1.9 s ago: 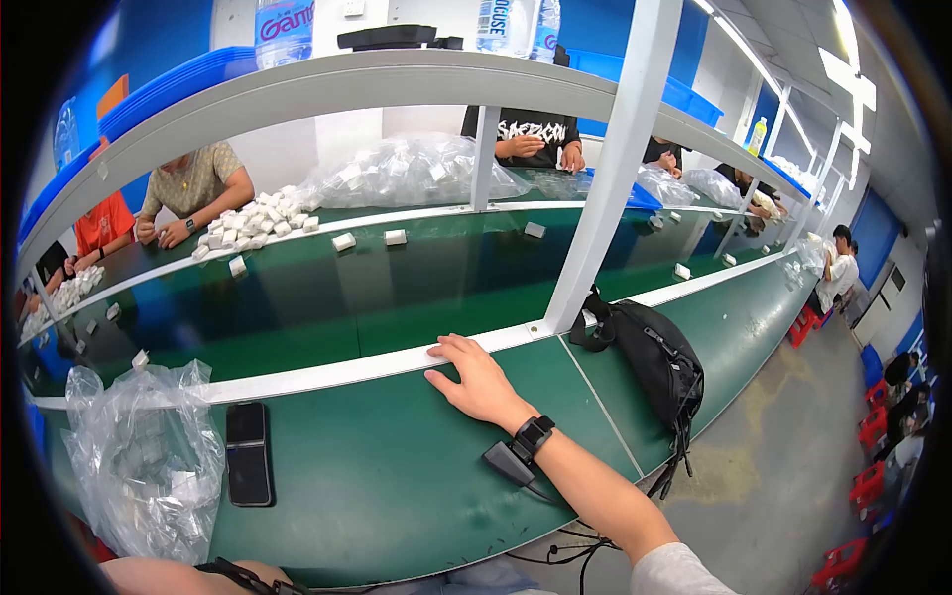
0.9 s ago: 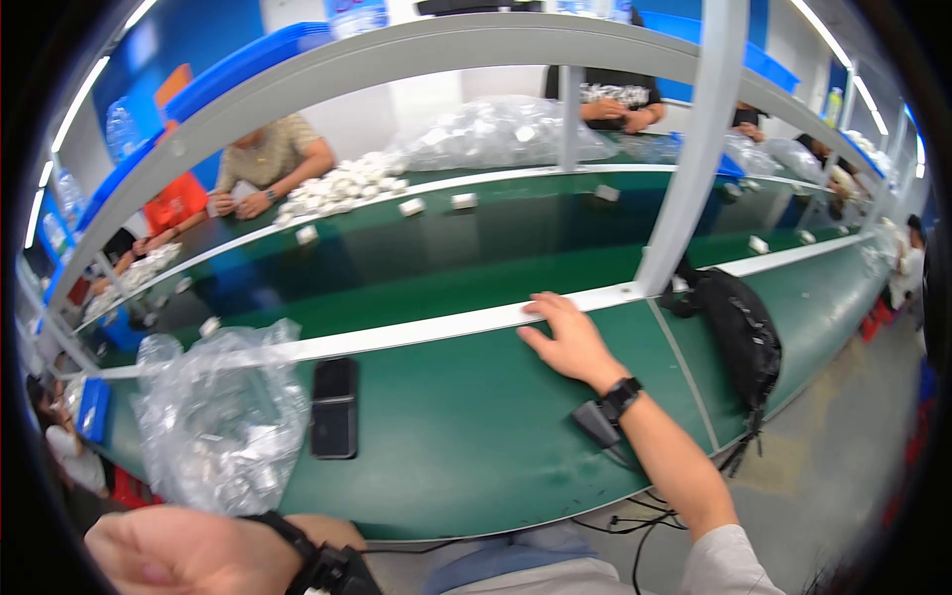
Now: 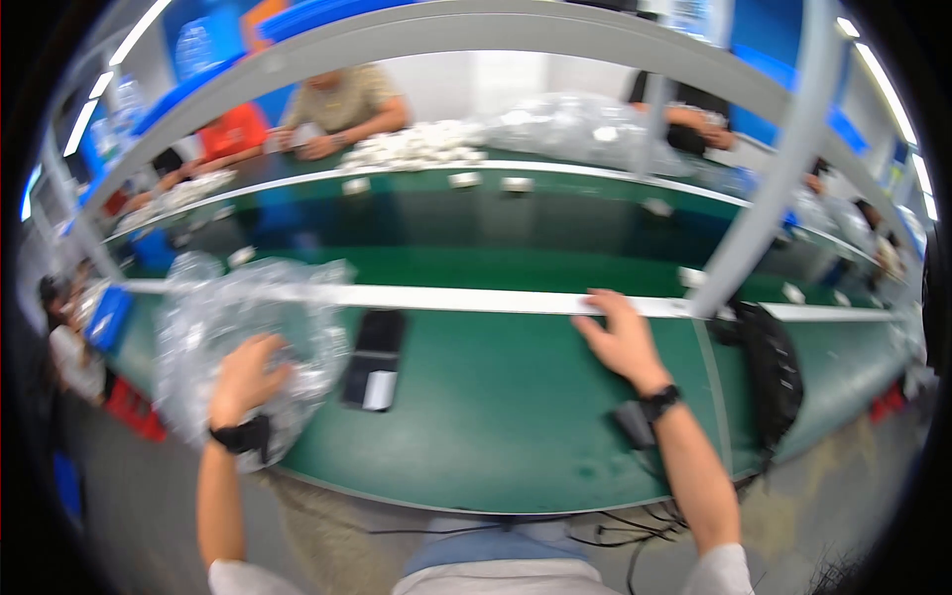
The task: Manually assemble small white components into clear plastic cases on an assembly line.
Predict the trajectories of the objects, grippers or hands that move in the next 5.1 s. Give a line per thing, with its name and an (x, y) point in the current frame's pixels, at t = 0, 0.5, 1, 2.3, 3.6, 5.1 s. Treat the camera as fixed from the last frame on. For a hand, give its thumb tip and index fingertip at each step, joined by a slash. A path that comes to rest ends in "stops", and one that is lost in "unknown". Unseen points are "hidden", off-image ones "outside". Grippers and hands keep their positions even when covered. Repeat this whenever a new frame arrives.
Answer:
clear plastic case: hidden (349, 376) (531, 379) (517, 358) (525, 371) (526, 380)
white component with wire leads: (692, 277) (674, 266) (663, 260) (552, 327) (565, 366) (563, 378)
left hand: (285, 367)/(281, 348) (356, 396)/(348, 359) (537, 399)/(538, 366) (526, 394)/(519, 327) (529, 393)/(524, 345) (526, 399)/(528, 355)
right hand: (584, 320)/(592, 303) (665, 276)/(666, 265) (651, 274)/(658, 266) (556, 371)/(555, 353) (551, 379)/(551, 370) (547, 387)/(546, 371)

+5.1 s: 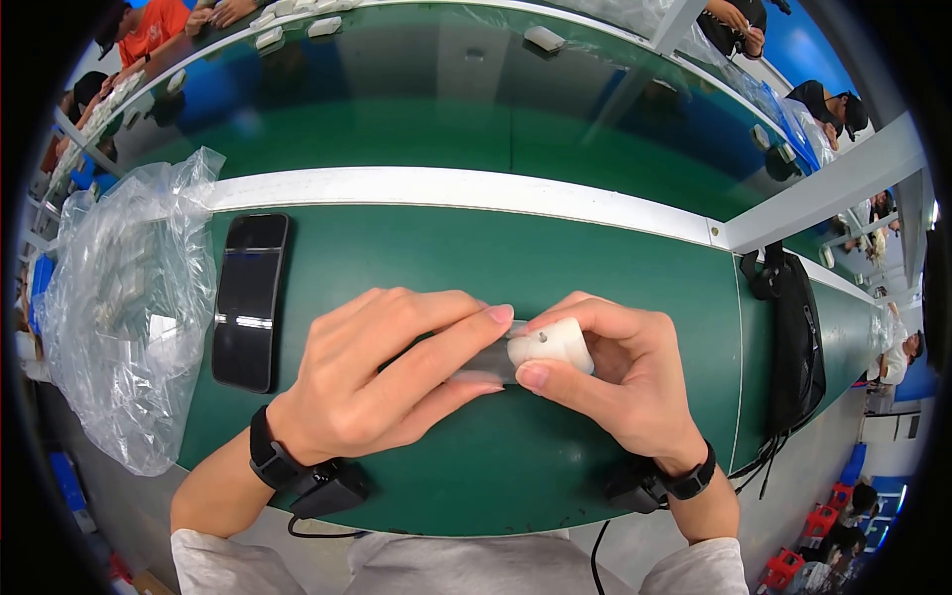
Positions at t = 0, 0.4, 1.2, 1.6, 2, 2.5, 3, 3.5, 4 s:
clear plastic case: (485, 357) (487, 358) (482, 359) (474, 348) (478, 353) (474, 364) (473, 369) (459, 358) (462, 371)
white component with wire leads: (552, 350) (557, 356) (542, 365) (531, 358) (538, 363) (529, 377) (538, 372) (535, 366) (540, 376)
left hand: (485, 378)/(492, 317) (489, 381)/(493, 311) (491, 391)/(494, 312) (488, 384)/(493, 307) (492, 383)/(494, 309) (493, 396)/(489, 314) (487, 396)/(498, 328) (468, 415)/(483, 306) (479, 423)/(487, 322)
right hand: (524, 374)/(524, 342) (537, 366)/(530, 346) (540, 369)/(532, 352) (537, 354)/(535, 331) (539, 352)/(539, 318) (542, 364)/(535, 343) (547, 361)/(549, 306) (531, 410)/(535, 341) (528, 413)/(550, 335)

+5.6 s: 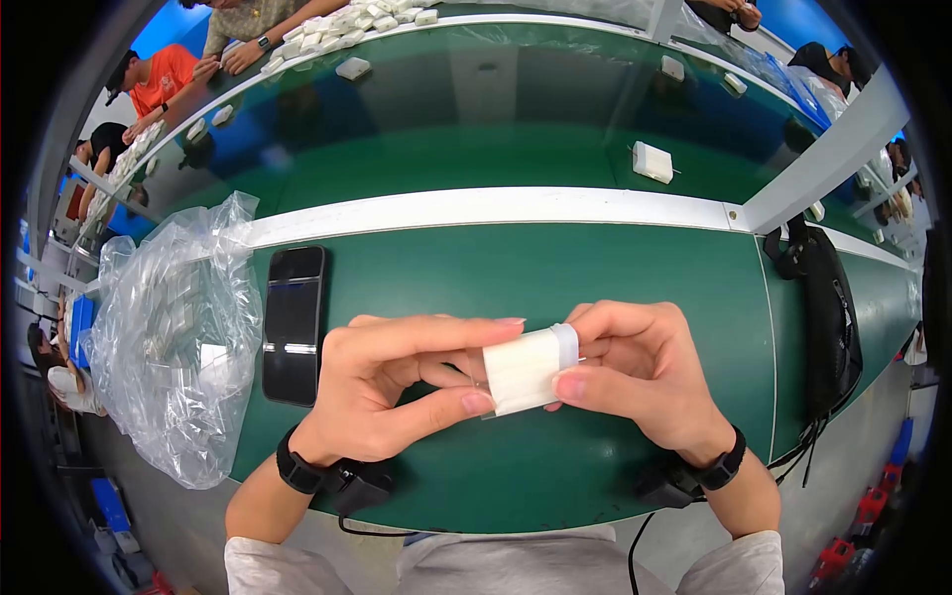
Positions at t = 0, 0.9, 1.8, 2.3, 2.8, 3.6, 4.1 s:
clear plastic case: (513, 376) (506, 368) (501, 361) (505, 373) (453, 298) (505, 355) (531, 489)
white component with wire leads: (530, 370) (524, 362) (517, 358) (518, 371) (466, 296) (517, 354) (542, 488)
white component with wire leads: (652, 162) (652, 162) (652, 162) (652, 162) (652, 162) (644, 246) (639, 257)
left hand: (478, 405)/(507, 328) (481, 406)/(505, 326) (514, 389)/(504, 316) (517, 397)/(514, 324) (467, 330)/(455, 260) (505, 384)/(506, 312) (536, 499)/(550, 449)
right hand: (562, 383)/(555, 362) (557, 376)/(548, 352) (557, 360)/(544, 312) (558, 367)/(542, 341) (565, 247)/(549, 223) (642, 275)/(656, 225) (575, 459)/(560, 427)

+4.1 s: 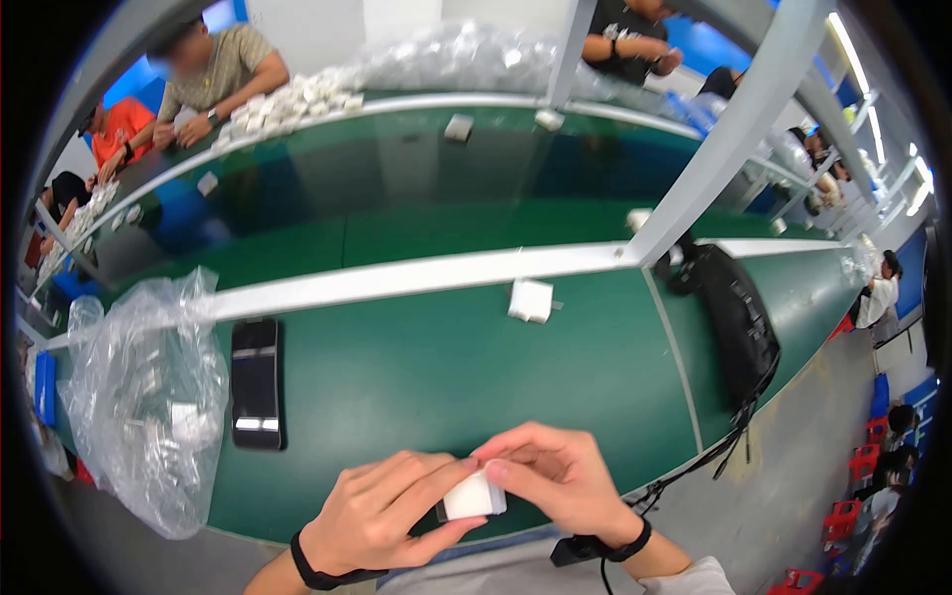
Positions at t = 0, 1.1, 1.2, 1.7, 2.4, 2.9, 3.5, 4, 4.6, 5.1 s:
clear plastic case: (466, 495) (461, 511) (461, 510) (464, 513) (466, 509) (466, 511) (449, 507) (454, 522) (460, 535) (455, 528)
white component with wire leads: (474, 494) (469, 508) (469, 508) (471, 512) (475, 505) (475, 507) (460, 507) (463, 520) (467, 533) (462, 526)
left hand: (473, 506)/(472, 458) (470, 518)/(459, 480) (470, 519)/(459, 480) (479, 524)/(464, 486) (457, 539)/(452, 472) (442, 521)/(456, 483) (459, 530)/(444, 484) (480, 538)/(456, 489) stops
right hand: (497, 466)/(481, 443) (504, 495)/(487, 479) (503, 494)/(485, 478) (496, 507)/(487, 486) (497, 509)/(492, 478) (495, 510)/(491, 481) (491, 522)/(481, 455) (486, 518)/(479, 489) (486, 524)/(484, 513) (487, 518)/(477, 502)

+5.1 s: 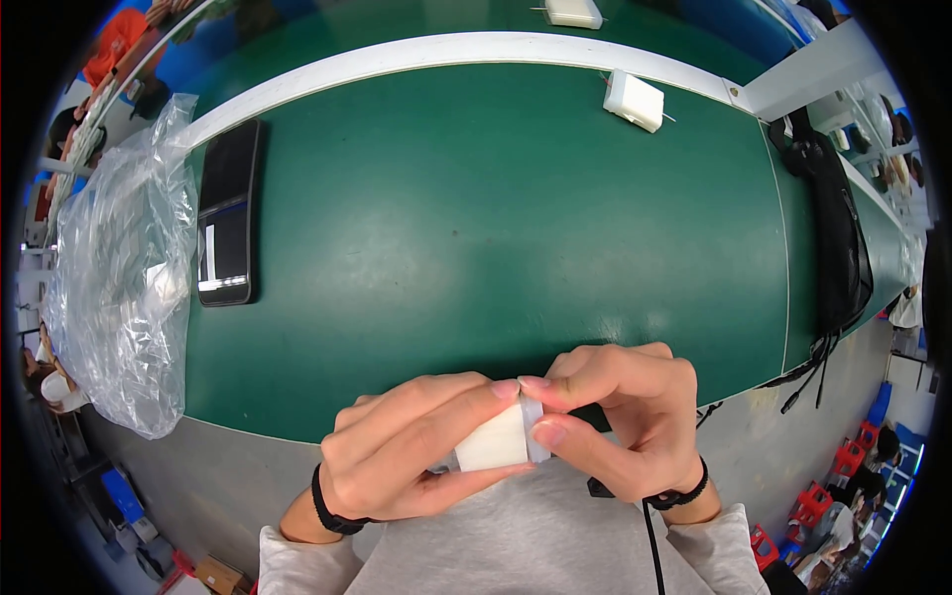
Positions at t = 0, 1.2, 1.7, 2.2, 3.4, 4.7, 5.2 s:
clear plastic case: (489, 439) (476, 431) (486, 436) (478, 433) (493, 458) (489, 445) (488, 437)
white component with wire leads: (500, 436) (490, 428) (497, 433) (491, 432) (504, 457) (501, 442) (502, 436)
left hand: (527, 449)/(508, 384) (526, 454)/(498, 374) (525, 455)/(507, 379) (519, 466)/(497, 379) (525, 474)/(505, 412) (523, 457)/(504, 395) (524, 459)/(506, 387)
right hand: (539, 425)/(530, 402) (544, 439)/(529, 396) (541, 447)/(526, 394) (537, 467)/(530, 394) (552, 443)/(560, 436) (544, 445)/(557, 425) (550, 453)/(532, 388)

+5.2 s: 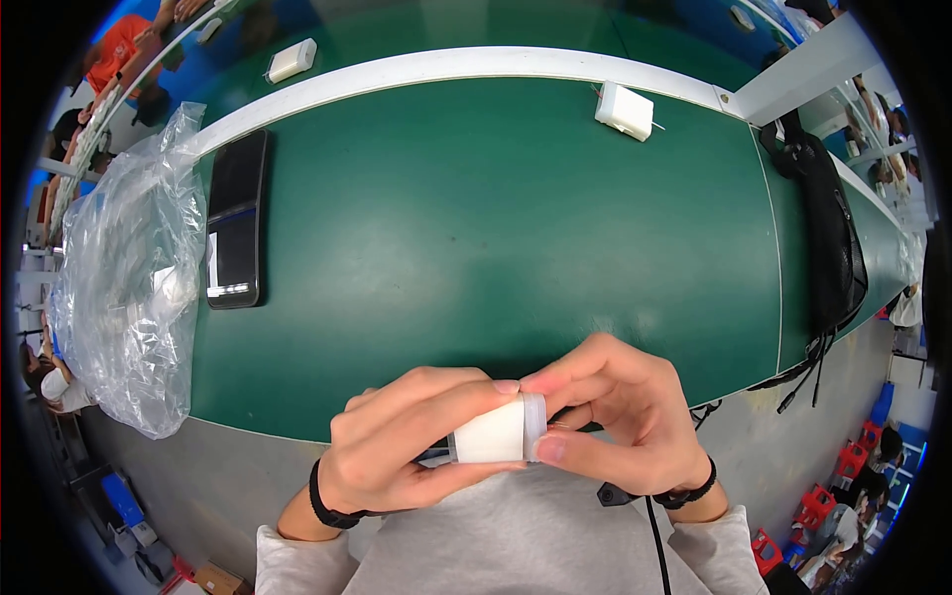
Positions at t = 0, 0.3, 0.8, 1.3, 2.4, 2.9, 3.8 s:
clear plastic case: (485, 433) (487, 437) (486, 436) (485, 442) (483, 438) (484, 443) (487, 394)
white component with wire leads: (498, 431) (500, 434) (498, 434) (499, 442) (498, 437) (496, 441) (488, 381)
left hand: (521, 455)/(502, 384) (519, 450)/(516, 383) (516, 454)/(508, 379) (515, 457)/(512, 391) (513, 463)/(505, 378) (510, 463)/(506, 386) (488, 397)/(449, 335)
right hand: (545, 447)/(526, 384) (539, 447)/(517, 388) (537, 464)/(517, 388) (533, 481)/(530, 422) (544, 474)/(517, 381) (542, 472)/(520, 401) (513, 414)/(528, 362)

